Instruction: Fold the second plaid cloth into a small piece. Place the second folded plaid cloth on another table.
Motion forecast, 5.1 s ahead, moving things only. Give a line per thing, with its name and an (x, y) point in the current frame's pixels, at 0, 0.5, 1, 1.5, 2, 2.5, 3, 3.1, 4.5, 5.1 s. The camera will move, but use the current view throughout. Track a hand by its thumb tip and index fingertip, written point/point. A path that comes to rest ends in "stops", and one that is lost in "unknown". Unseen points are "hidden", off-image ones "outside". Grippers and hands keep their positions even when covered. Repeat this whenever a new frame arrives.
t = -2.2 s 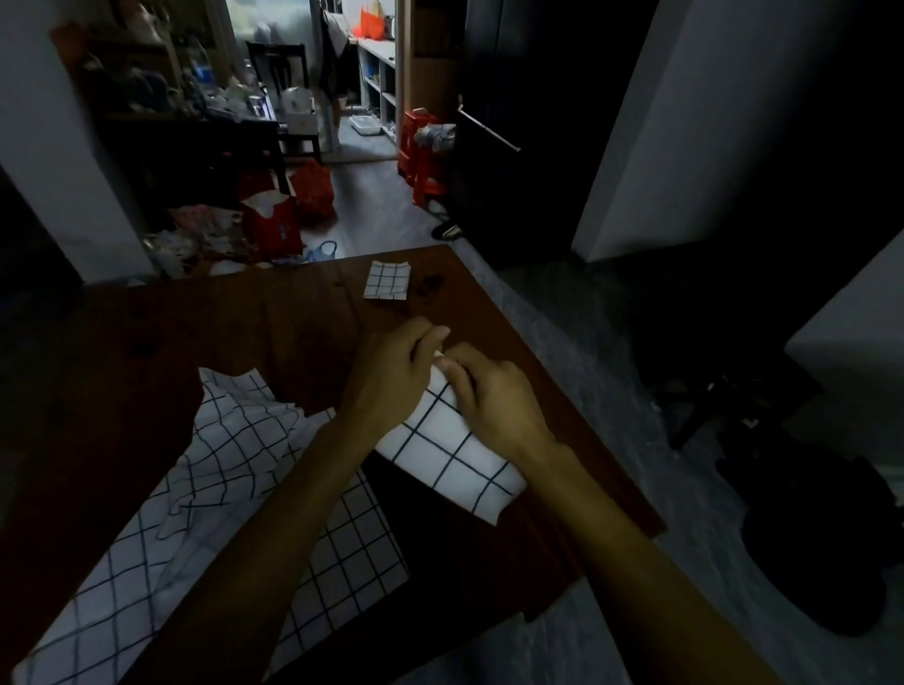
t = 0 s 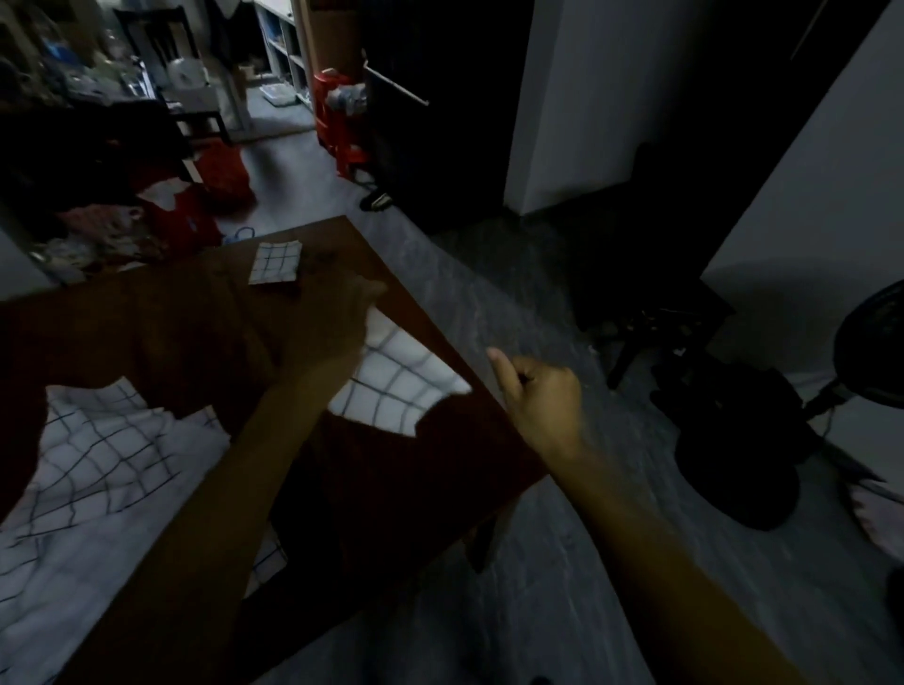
small folded white plaid cloth: hidden (613, 347) (662, 314) (585, 233) (497, 192) (423, 138) (329, 125) (308, 132) (197, 276) (197, 275)
right hand: (496, 352)/(513, 396) (659, 345)/(649, 343) (706, 297)/(693, 303) (607, 210)/(606, 217) (512, 167)/(507, 170) (432, 110)/(432, 115) (335, 104)/(326, 99) (313, 108)/(303, 105) (162, 258)/(158, 270) (149, 189)/(149, 200)

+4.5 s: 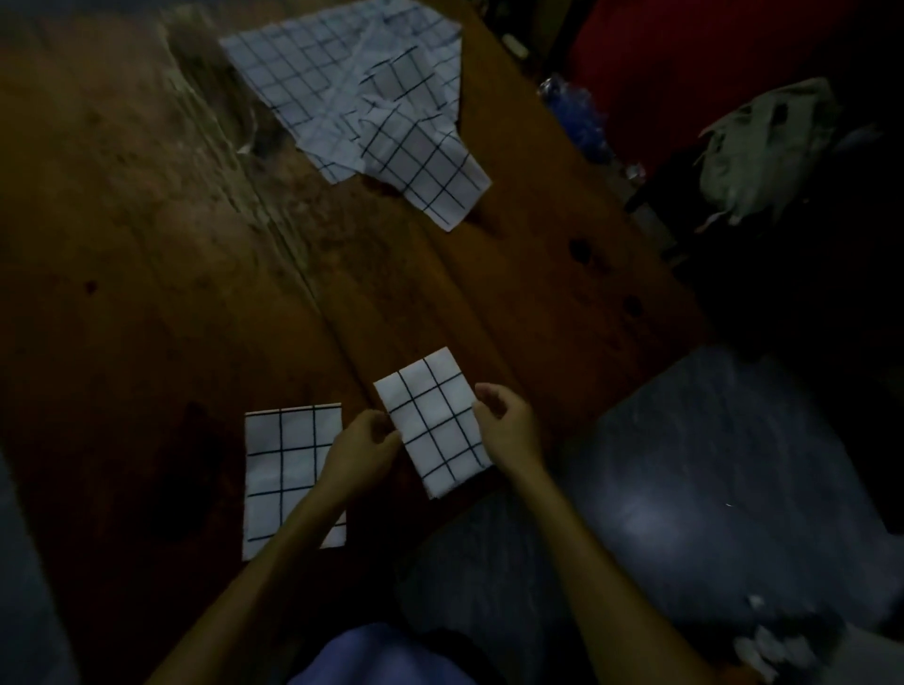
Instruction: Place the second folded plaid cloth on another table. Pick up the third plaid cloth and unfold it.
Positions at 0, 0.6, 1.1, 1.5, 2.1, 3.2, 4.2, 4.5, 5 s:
left hand: (399, 426)/(390, 412) (372, 445)/(361, 417) unknown

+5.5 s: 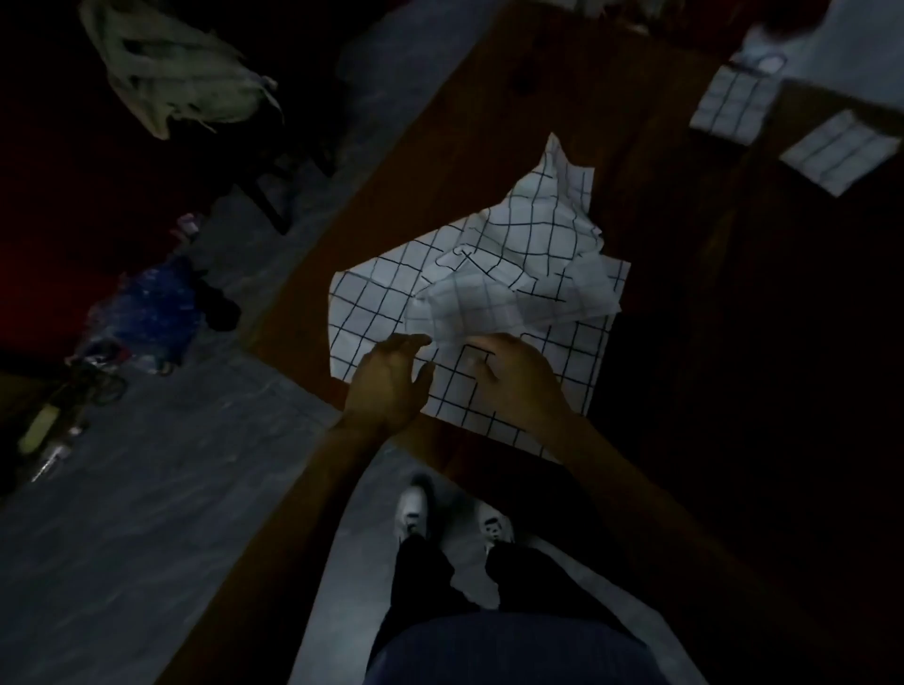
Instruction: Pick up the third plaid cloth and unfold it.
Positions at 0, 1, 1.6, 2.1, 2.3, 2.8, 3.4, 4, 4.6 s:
white plaid cloth: (520, 261) (525, 257) (617, 267) (770, 246) (890, 207) (898, 389) (673, 476) (658, 477) (647, 452)
left hand: (430, 362)/(427, 336) (430, 287)/(436, 278) (599, 245)/(608, 234) outside outside (792, 350)/outside (544, 532)/(551, 510) (611, 469)/(620, 417) (628, 369)/(607, 338)
right hand: (474, 357)/(468, 338) (488, 309)/(483, 307) (703, 233)/(694, 216) outside outside outside outside/(702, 656) (779, 541)/(796, 553) (748, 416)/(787, 375)

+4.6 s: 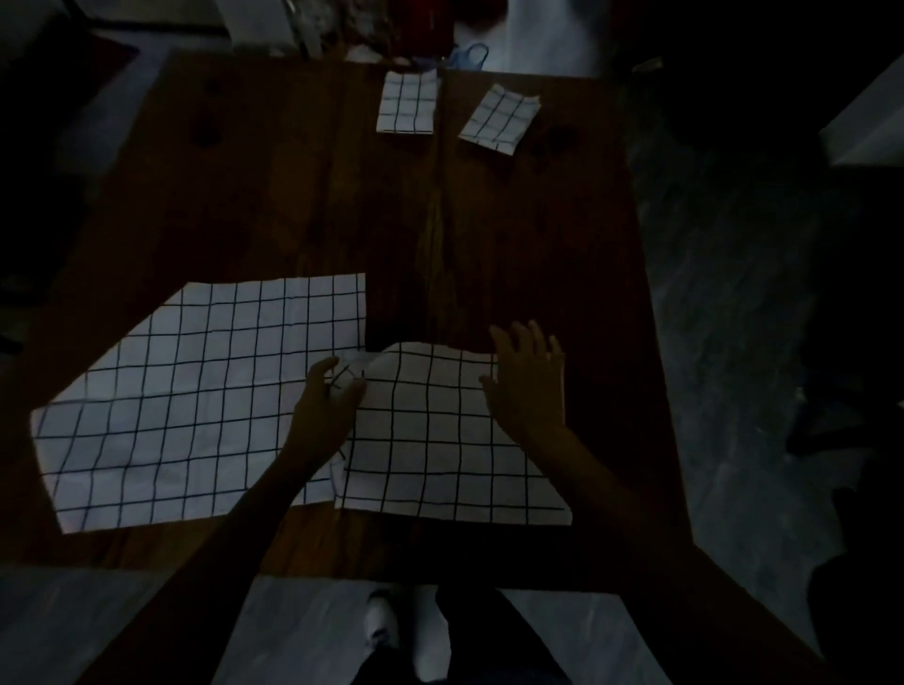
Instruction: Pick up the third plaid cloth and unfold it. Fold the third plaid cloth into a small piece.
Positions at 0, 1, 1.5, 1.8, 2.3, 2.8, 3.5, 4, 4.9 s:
left hand: (360, 382)/(339, 358) (347, 458)/(325, 398) (306, 422)/(308, 387) (326, 455)/(320, 410) (345, 440)/(351, 433) (351, 424)/(360, 423) (358, 463)/(361, 469) (347, 444)/(348, 425) (390, 515)/(390, 467)
right hand: (481, 374)/(495, 325) (397, 514)/(424, 456) (408, 513)/(437, 460) (420, 501)/(432, 470) (433, 481)/(441, 454) (430, 484)/(435, 461) (448, 474)/(457, 455) (441, 483)/(446, 462) (438, 500)/(457, 459)

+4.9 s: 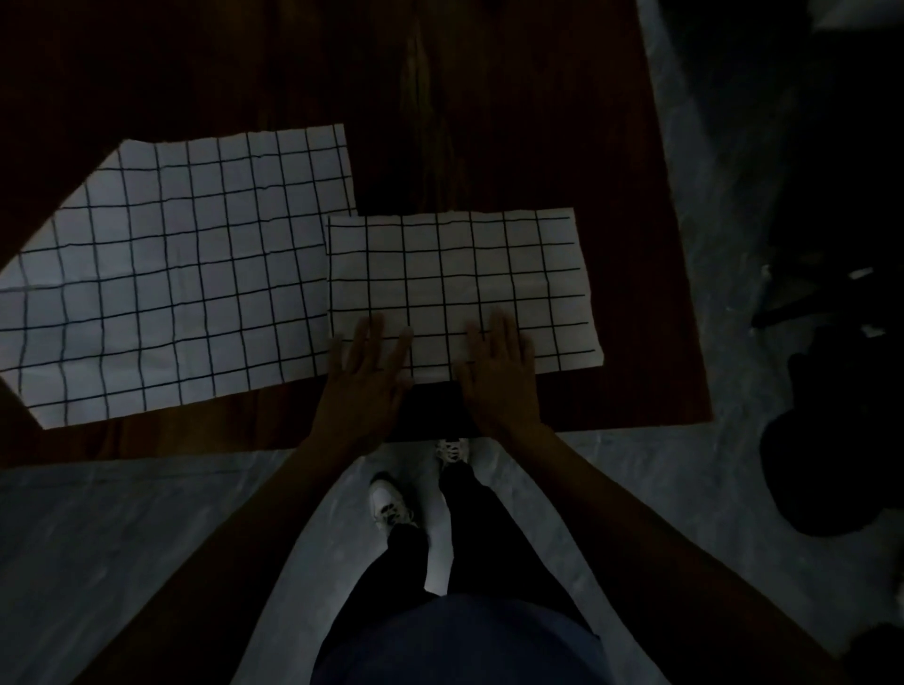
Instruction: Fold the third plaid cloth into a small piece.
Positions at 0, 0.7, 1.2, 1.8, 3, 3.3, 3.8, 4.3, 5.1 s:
white plaid cloth: (459, 294) (461, 296) (463, 296) (464, 296) (456, 206) (485, 212) (582, 212) (506, 198) (526, 153)
left hand: (413, 375)/(404, 332) (428, 363)/(407, 317) (432, 386)/(421, 338) (423, 381)/(422, 367) (389, 139)/(398, 125) (402, 119)/(406, 149) (557, 88)/(553, 99) (484, 73)/(500, 61) (508, 59)/(523, 30)
right hand: (459, 359)/(473, 321) (481, 343)/(490, 299) (463, 369)/(468, 326) (471, 384)/(478, 337) (551, 110)/(514, 105) (617, 19)/(567, 12) (647, 12)/(598, 5) outside outside

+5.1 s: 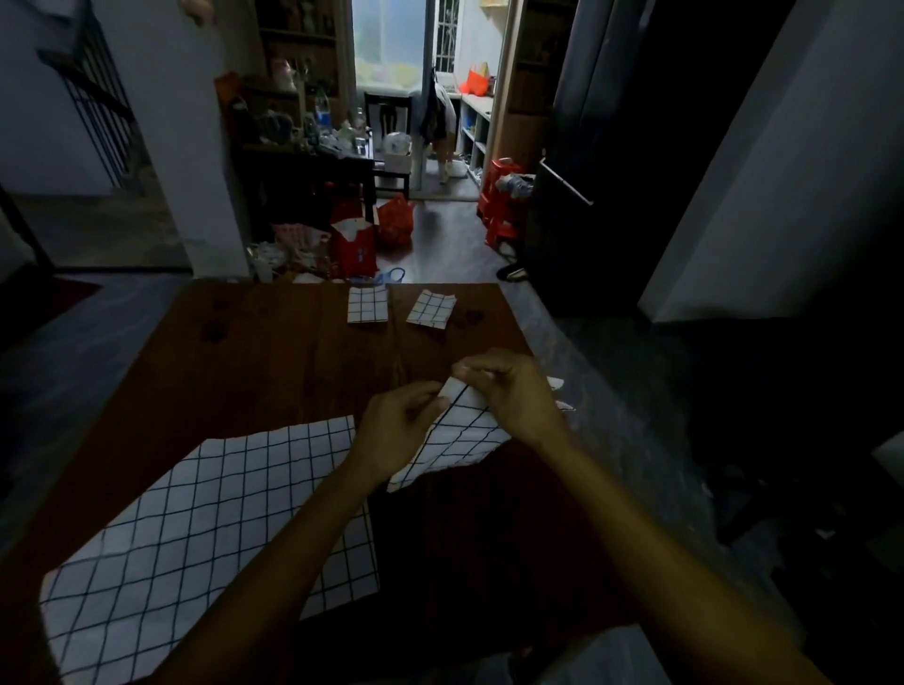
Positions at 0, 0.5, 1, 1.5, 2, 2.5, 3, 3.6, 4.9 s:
white plaid cloth: (459, 431) (459, 444) (468, 423) (459, 435) (452, 424) (429, 400) (460, 448) (452, 440) (430, 414)
left hand: (447, 400)/(451, 389) (431, 400)/(440, 408) (430, 379)/(446, 372) (445, 361)/(463, 362) (424, 344)/(426, 353) (427, 333)/(433, 344) (456, 365)/(462, 372) (443, 354)/(450, 361) (402, 369)/(405, 360)
right hand: (459, 371)/(453, 367) (482, 352)/(476, 345) (492, 360)/(479, 397) (474, 384)/(471, 394) (485, 386)/(490, 403) (526, 413)/(521, 415) (479, 400)/(483, 411) (508, 459)/(497, 455) (476, 370)/(466, 360)

